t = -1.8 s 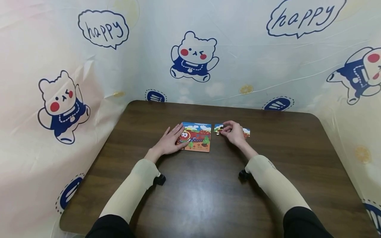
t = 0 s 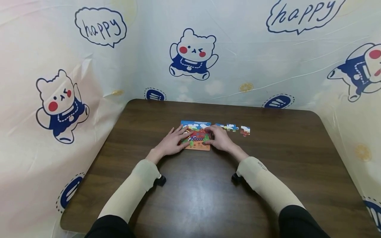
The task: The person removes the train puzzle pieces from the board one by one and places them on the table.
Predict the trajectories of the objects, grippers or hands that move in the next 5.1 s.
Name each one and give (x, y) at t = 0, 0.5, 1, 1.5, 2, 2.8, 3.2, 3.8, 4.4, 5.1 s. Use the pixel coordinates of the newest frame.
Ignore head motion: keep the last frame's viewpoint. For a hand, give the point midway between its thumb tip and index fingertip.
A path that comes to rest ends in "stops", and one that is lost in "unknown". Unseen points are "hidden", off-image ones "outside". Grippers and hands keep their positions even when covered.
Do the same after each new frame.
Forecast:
red and green edge puzzle piece: (205, 136) (204, 135) (204, 135) (204, 134) (204, 133) (205, 135) (212, 135) (229, 138) (244, 141) (245, 142)
right hand: (198, 135) (198, 136) (199, 135) (200, 135) (200, 133) (202, 134) (209, 134) (226, 137) (241, 140) (243, 143)

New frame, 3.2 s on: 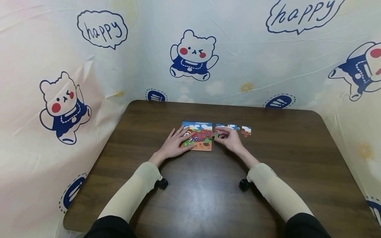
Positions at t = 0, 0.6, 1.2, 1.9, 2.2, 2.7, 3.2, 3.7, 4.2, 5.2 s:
red and green edge puzzle piece: (213, 136) (230, 138) (245, 141) stops
right hand: (210, 134) (227, 137) (242, 140) (244, 143) (243, 143) (243, 143) (234, 139) (210, 136) (194, 134) (193, 136)

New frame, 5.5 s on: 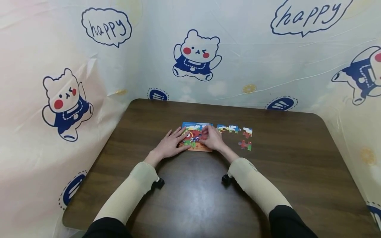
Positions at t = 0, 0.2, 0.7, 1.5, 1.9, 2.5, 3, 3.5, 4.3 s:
red puzzle piece with purple train wheels: (198, 136) (197, 136) (199, 135) (199, 135) (203, 136) (218, 139) (228, 142) (233, 143) (233, 142)
right hand: (195, 136) (194, 135) (193, 136) (194, 134) (201, 135) (216, 137) (226, 140) (232, 142) (230, 142)

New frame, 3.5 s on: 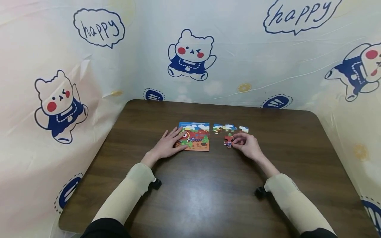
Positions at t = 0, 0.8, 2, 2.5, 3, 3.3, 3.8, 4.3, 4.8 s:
right hand: (228, 141) (226, 141) (198, 131) (191, 133) (185, 136) (183, 138) stops

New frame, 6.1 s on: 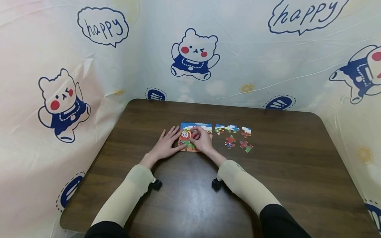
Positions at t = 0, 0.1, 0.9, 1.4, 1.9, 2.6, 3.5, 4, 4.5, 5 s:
train face puzzle piece: (186, 135) (186, 135) (186, 135) (189, 133) (197, 132) (211, 135) (217, 138) stops
right hand: (184, 135) (184, 135) (184, 136) (187, 132) (194, 131) (209, 134) (215, 139) (215, 140) (215, 141) (212, 140)

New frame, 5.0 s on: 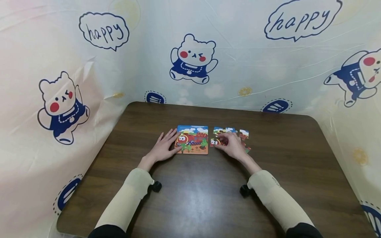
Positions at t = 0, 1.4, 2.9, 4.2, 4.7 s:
orange corner puzzle piece with cactus: (203, 149) (203, 149) (203, 149) (211, 148) (225, 152)
right hand: (211, 142) (194, 147) (193, 146) (207, 147) (221, 151)

